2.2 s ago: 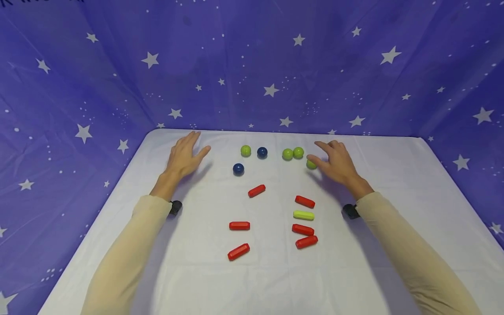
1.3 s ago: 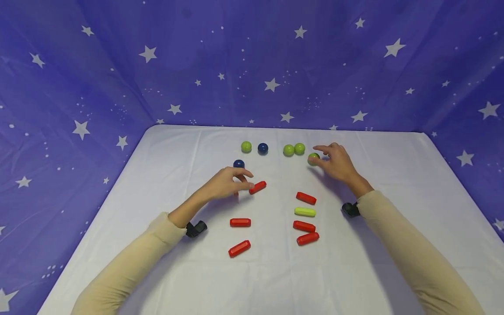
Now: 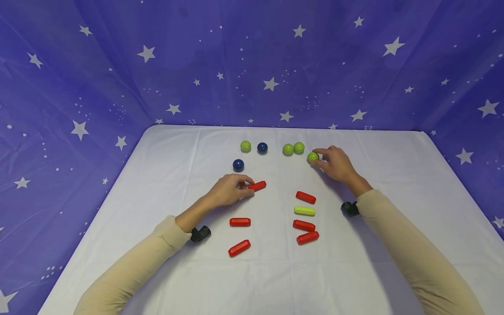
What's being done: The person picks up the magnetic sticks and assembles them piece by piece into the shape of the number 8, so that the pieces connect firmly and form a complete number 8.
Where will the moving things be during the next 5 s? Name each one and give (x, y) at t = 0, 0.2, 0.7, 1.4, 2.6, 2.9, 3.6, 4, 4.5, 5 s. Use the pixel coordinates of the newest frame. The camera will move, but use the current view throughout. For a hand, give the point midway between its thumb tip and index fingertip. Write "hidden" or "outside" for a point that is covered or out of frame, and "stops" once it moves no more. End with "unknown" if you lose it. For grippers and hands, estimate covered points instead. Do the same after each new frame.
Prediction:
red magnetic stick: (257, 186) (258, 186) (257, 186) (258, 186) (257, 187) (257, 187) (264, 180) (269, 179) stops
green magnetic ball: (313, 157) (313, 158) (313, 158) (301, 162) (284, 180) stops
left hand: (252, 190) (252, 189) (251, 189) (251, 189) (251, 190) (251, 190) (257, 182) (262, 181) stops
right hand: (313, 158) (313, 158) (313, 158) (300, 162) (282, 182) stops

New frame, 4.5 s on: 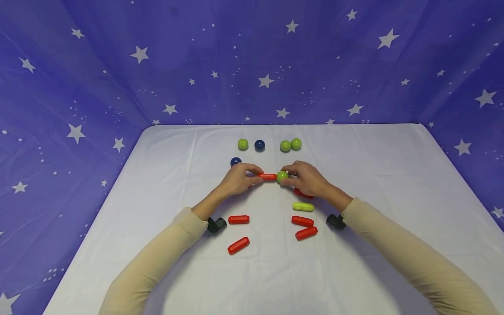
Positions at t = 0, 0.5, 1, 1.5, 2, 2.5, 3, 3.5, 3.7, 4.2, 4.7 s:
blue magnetic ball: (236, 163) (236, 163) (236, 163) (236, 163) (236, 163) (237, 164) (237, 163) (237, 163) (238, 166) (249, 177) (251, 179)
left hand: (262, 177) (261, 178) (260, 178) (246, 159) (235, 158) (237, 161) (236, 162) (236, 162) (238, 164) (249, 177) (251, 179)

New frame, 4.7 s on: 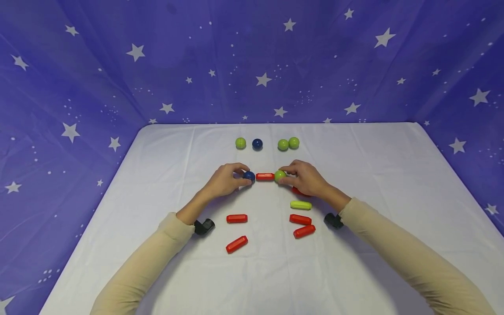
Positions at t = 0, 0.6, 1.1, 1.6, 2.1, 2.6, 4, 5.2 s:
red magnetic stick: (237, 219) (237, 219) (237, 219) (237, 219) (237, 219) (237, 219) (238, 214) (243, 189)
left hand: (249, 178) (250, 177) (250, 177) (250, 177) (247, 177) (238, 194) (238, 217) (241, 188)

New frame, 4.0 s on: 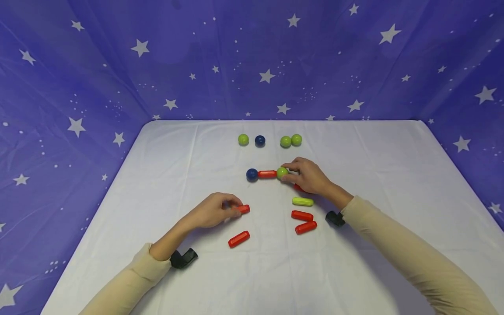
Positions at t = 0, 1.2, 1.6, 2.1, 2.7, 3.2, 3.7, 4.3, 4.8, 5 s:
red magnetic stick: (240, 210) (245, 185) (245, 185) (247, 187) (253, 187) stops
left hand: (240, 213) (243, 184) (243, 184) (244, 183) (251, 184) (250, 185) (249, 186) (235, 146) (243, 134) (246, 136)

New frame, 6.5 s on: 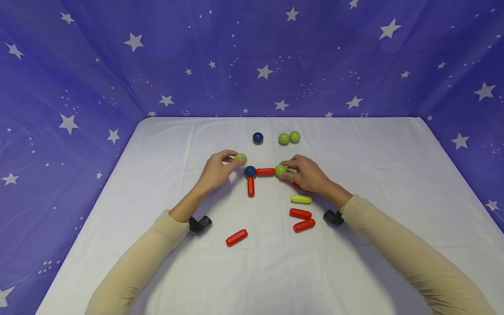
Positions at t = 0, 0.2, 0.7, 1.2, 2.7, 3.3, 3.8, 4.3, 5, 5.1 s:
green magnetic ball: (241, 159) (245, 174) (250, 202) stops
left hand: (240, 157) (245, 173) (251, 202) (252, 204) (256, 192) (258, 198) (256, 198) (254, 203) stops

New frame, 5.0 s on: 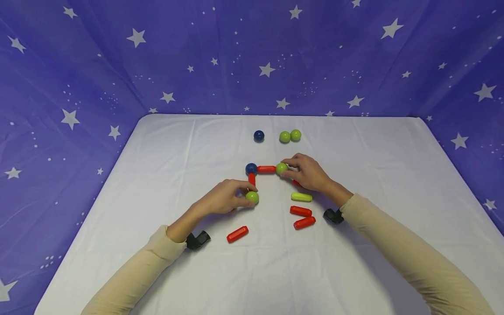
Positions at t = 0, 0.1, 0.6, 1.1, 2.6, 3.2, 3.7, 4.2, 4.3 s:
right hand: (280, 170) (280, 170) (290, 170) (296, 190) (298, 215) (294, 213) stops

